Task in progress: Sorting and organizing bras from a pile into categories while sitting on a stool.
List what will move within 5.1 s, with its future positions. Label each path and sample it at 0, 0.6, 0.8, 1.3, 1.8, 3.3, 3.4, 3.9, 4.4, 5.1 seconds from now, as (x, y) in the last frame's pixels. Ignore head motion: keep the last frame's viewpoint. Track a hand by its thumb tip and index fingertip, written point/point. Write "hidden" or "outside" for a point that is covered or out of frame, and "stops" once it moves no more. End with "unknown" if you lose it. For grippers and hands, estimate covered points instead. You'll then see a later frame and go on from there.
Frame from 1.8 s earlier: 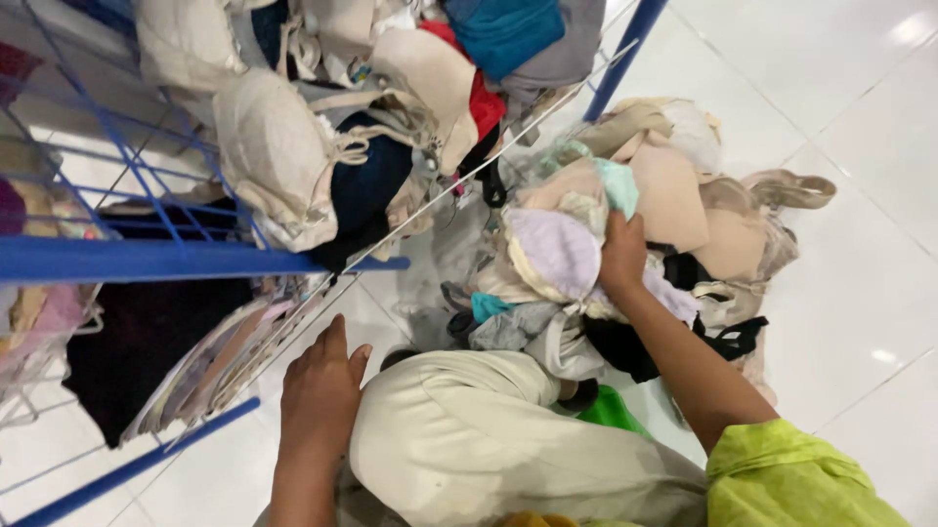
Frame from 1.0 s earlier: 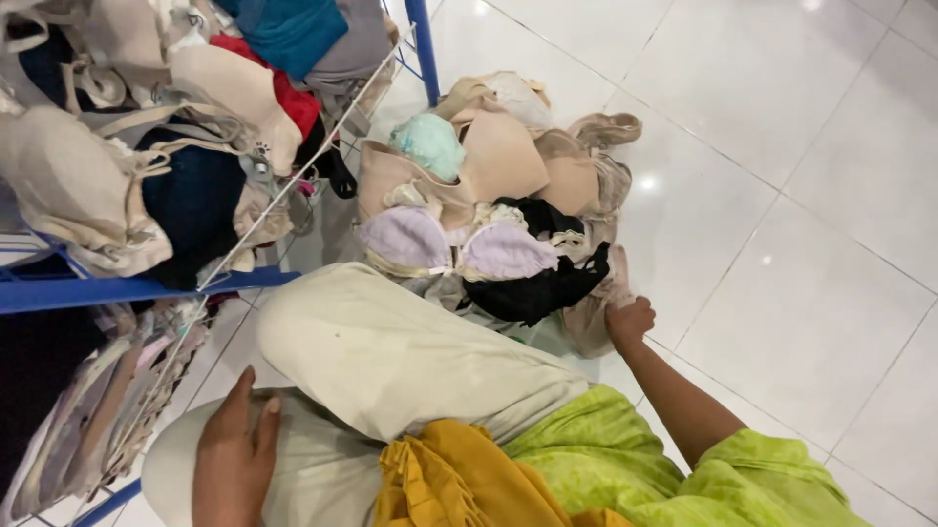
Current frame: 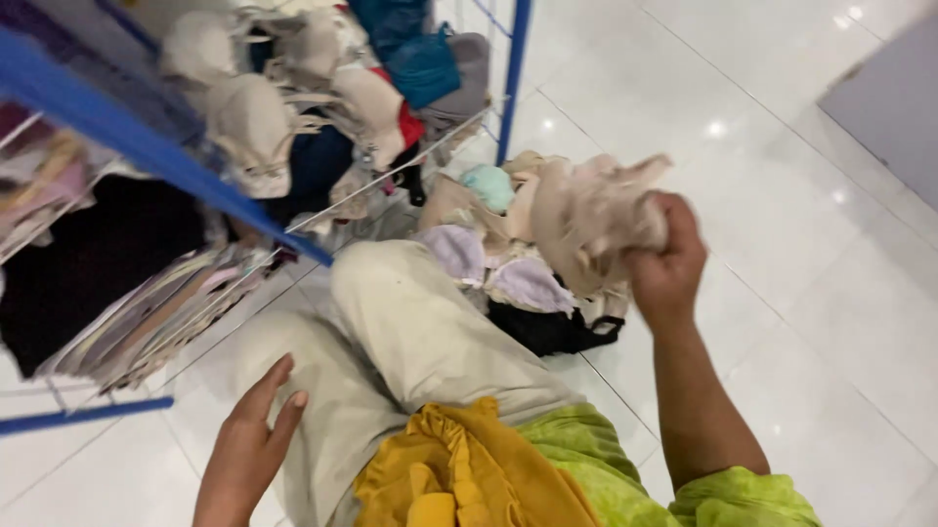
pale pink bra with straps: (598, 220) (332, 391) (368, 377) (388, 295) (267, 419) (345, 388) (346, 379) (320, 378) (350, 347) (349, 344)
lavender bra with cream lace: (491, 271) (491, 271) (491, 271) (491, 271) (491, 271) (491, 271) (491, 271) (491, 271) (494, 257) (512, 183)
left hand: (302, 391)/(279, 354) (319, 429)/(298, 400) (340, 423)/(322, 396) (337, 460)/(337, 442) (314, 438)/(292, 389) (288, 500)/(272, 446) (299, 500)/(277, 447) (307, 406)/(278, 369) (311, 391)/(289, 365) (307, 386)/(285, 360)
right hand: (629, 251)/(632, 217) (407, 391)/(379, 349) (435, 314)/(435, 272) (484, 209)/(488, 178) (337, 419)/(306, 411) (482, 319)/(428, 291) (482, 315)/(432, 274) (367, 338)/(347, 287) (481, 260)/(504, 241) (552, 163)/(558, 154)

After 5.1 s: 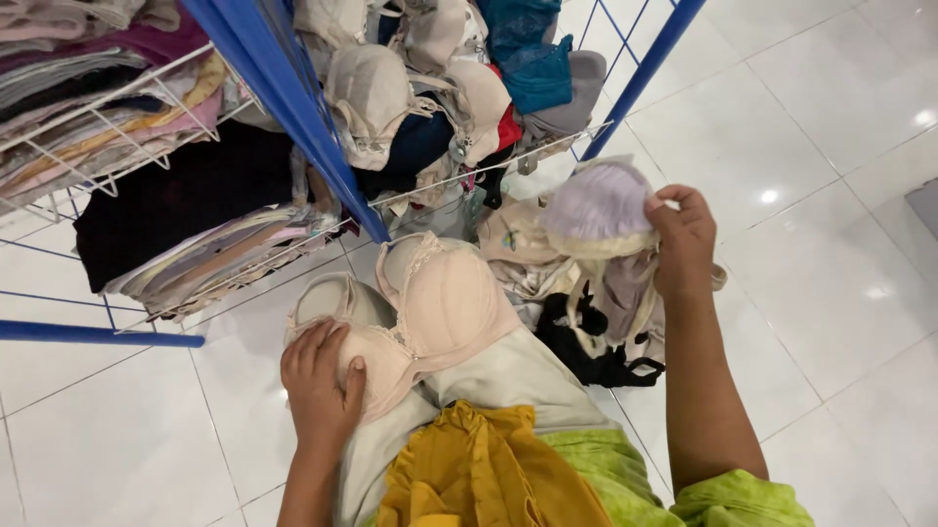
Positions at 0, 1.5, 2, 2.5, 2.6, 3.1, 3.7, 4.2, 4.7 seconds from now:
pale pink bra with straps: (410, 329) outside outside outside outside outside outside outside hidden
lavender bra with cream lace: (601, 217) (357, 358) (376, 369) (366, 376) (366, 376) (366, 371) (366, 375) (363, 369) (382, 363)
left hand: (358, 359)/(343, 329) (301, 435)/(297, 405) (315, 447)/(306, 413) (327, 426)/(310, 396) (332, 427)/(317, 396) (342, 432)/(328, 396) (346, 429)/(340, 395) (340, 434)/(342, 394) (321, 448)/(327, 400)
right hand: (644, 207)/(651, 200) (485, 311)/(472, 284) (515, 346)/(507, 312) (342, 341)/(359, 339) (342, 345)/(362, 352) (349, 333)/(346, 314) (344, 351)/(335, 341) (358, 310)/(354, 291) (449, 278)/(444, 254)

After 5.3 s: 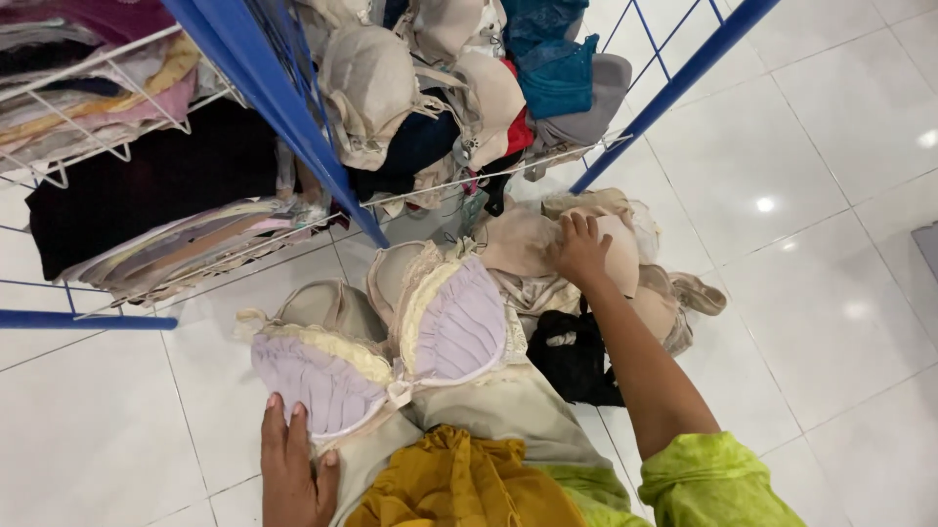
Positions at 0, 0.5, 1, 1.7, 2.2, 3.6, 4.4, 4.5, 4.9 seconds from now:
lavender bra with cream lace: (393, 351) (384, 350) (289, 471) (289, 471) (289, 471) (289, 471) hidden hidden hidden
beige seamless bra: (564, 249) (565, 246) (548, 310) (547, 326) (469, 439) (519, 442) (367, 387) (370, 385) (354, 398)
left hand: (328, 448)/(298, 407) (325, 446)/(293, 405) (490, 413)/(515, 382) (408, 334)/(469, 301) (547, 419)/(438, 375) (238, 382)/(272, 328) (255, 483)/(250, 424) (261, 483)/(257, 423) (270, 491)/(258, 431)
right hand: (556, 248)/(565, 216) (608, 245)/(615, 247) (651, 283)/(634, 280) (644, 266)/(606, 237) (561, 379)/(529, 271) (831, 222)/(824, 217) (576, 310)/(555, 292) (579, 323)/(554, 303) (531, 361)/(517, 316)

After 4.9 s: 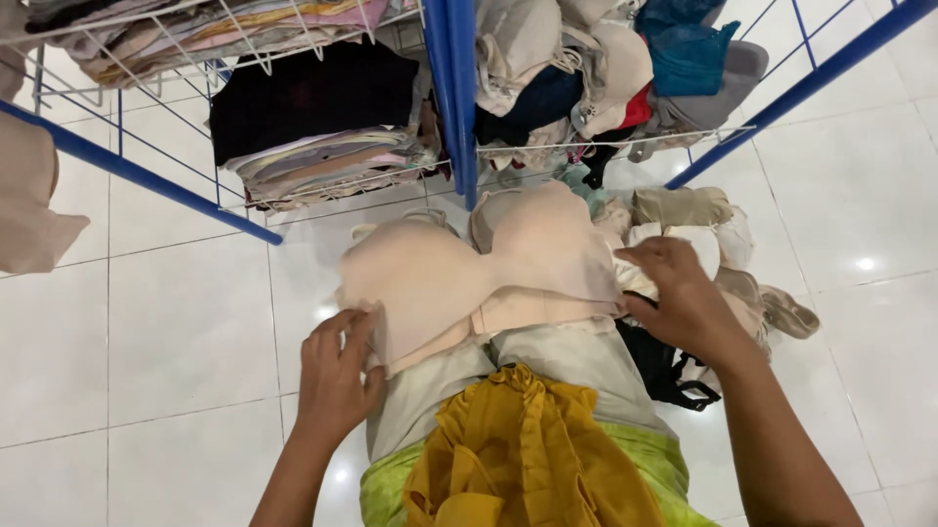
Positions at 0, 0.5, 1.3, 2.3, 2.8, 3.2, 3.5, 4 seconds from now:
beige seamless bra: (484, 275) (490, 276) (520, 256) (528, 257) (480, 328) stops
cream bra: (633, 263) (633, 263) (633, 263) (749, 221) (668, 232) (602, 248) (594, 248) (538, 139)
left hand: (369, 367)/(372, 310) (333, 341)/(348, 334) (454, 259)/(456, 228) (455, 250)/(456, 220) (609, 305)/(602, 225) (555, 258)/(578, 233) (475, 204)/(493, 183) (274, 159)/(310, 128)
right hand: (619, 305)/(616, 260) (594, 305)/(595, 297) (535, 258)/(550, 202) (838, 198)/(833, 193) (645, 307)/(645, 224) (639, 284)/(655, 260) (731, 266)/(740, 243) (802, 134)/(779, 96)

